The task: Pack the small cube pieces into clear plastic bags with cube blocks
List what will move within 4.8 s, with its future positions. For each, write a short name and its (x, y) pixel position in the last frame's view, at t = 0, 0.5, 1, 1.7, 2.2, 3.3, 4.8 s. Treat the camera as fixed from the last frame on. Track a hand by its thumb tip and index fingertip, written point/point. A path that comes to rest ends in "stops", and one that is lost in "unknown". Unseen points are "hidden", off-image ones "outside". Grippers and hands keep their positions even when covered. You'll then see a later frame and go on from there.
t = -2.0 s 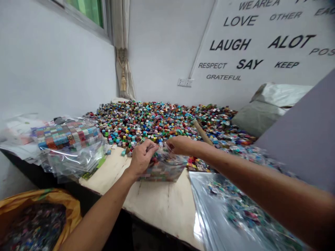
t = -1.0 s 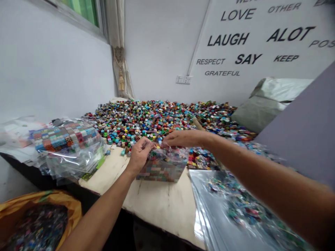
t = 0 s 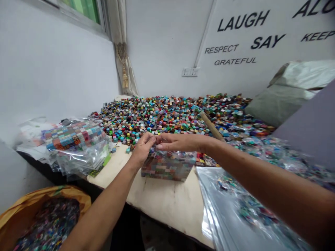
clear bag of cube blocks and small packets: (167, 164) (169, 163) (169, 164) (168, 168) (167, 170) (167, 171) (171, 172)
left hand: (157, 137)/(155, 142) (156, 137)/(157, 142) (156, 137)/(156, 143) (156, 137)/(156, 141) (154, 136)/(156, 141) (156, 153)/(156, 151) (168, 153)/(165, 157)
right hand: (156, 149)/(154, 147) (167, 152)/(179, 155) unknown

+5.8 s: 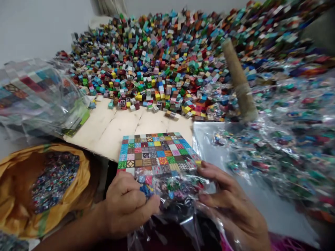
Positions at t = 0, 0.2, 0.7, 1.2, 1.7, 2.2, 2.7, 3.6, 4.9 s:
clear bag of cube blocks and small packets: (160, 171) (159, 171) (176, 143) (168, 146) (162, 145) (168, 143) (166, 182) (158, 206) (175, 150)
left hand: (151, 203)/(161, 201) (153, 201)/(158, 199) (154, 126)/(155, 129) (154, 126)/(154, 124) (152, 122)/(152, 124) (151, 124)/(152, 129) (152, 201)/(159, 196) (155, 208)/(159, 200) (164, 114)/(157, 120)
right hand: (199, 202)/(200, 204) (200, 201)/(203, 204) (275, 119)/(274, 104) (209, 123)/(198, 119) (198, 114)/(190, 109) (200, 130)/(180, 115) (206, 185)/(202, 181) (188, 198)/(164, 173) (200, 118)/(180, 118)

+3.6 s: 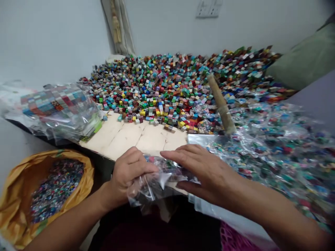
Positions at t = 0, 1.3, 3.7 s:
clear bag of cube blocks and small packets: (159, 178) (171, 148) outside
left hand: (157, 175)/(159, 173) (163, 122)/(159, 127) outside
right hand: (178, 178)/(163, 156) (185, 126)/(174, 127) unknown

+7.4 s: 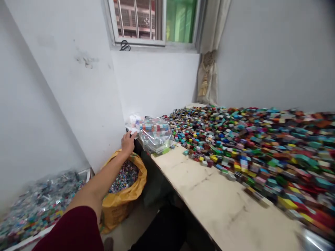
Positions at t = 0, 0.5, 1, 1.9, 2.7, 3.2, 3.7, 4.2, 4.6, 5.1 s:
clear bag of cube blocks: (155, 128) (156, 116) (212, 174) (230, 192) (237, 194) (230, 191) (233, 193) stops
left hand: (134, 141)/(139, 133) (148, 111)/(151, 113) (197, 144)/(198, 151) (203, 182)/(202, 158) (223, 160)/(218, 162) (213, 164)/(214, 163) (270, 183)/(275, 172) outside outside outside

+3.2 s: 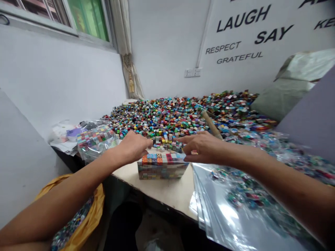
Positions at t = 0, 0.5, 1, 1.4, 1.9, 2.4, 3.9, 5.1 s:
bunch of small wrapped cube pieces: hidden hidden (233, 179) (216, 189) (227, 197) (227, 197) (211, 192) (222, 197)
left hand: (148, 151)/(148, 149) (173, 151)/(174, 142) (230, 186)/(232, 178) (220, 197)/(216, 184) (218, 198)/(219, 193) (217, 196)/(217, 193) (211, 195)/(214, 186) (216, 198)/(223, 190)
right hand: (186, 155)/(195, 158) (237, 157)/(236, 159) (241, 189)/(235, 181) (223, 185)/(217, 182) (244, 192)/(238, 188) (243, 200)/(234, 196) (214, 190)/(210, 192) (224, 198)/(223, 198)

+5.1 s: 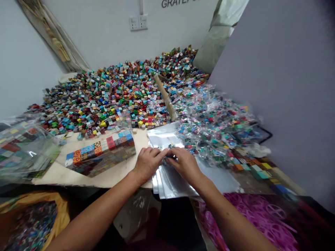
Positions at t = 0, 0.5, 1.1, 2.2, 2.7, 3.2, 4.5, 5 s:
bunch of small wrapped cube pieces: (166, 158) (165, 155) (169, 154) (160, 153) (158, 153) (161, 152) stops
left hand: (162, 160)/(167, 151) (160, 159)/(162, 156) (161, 160)/(165, 156) (156, 156)/(159, 152) (157, 155)/(161, 150) (158, 157)/(162, 146) (162, 157)/(162, 149) (162, 158)/(161, 149)
right hand: (168, 157)/(168, 157) (169, 156)/(168, 156) (179, 147)/(169, 145) (168, 157)/(159, 149) (168, 164)/(158, 151) (167, 156)/(160, 147) (167, 156)/(167, 150) (166, 157)/(160, 150)

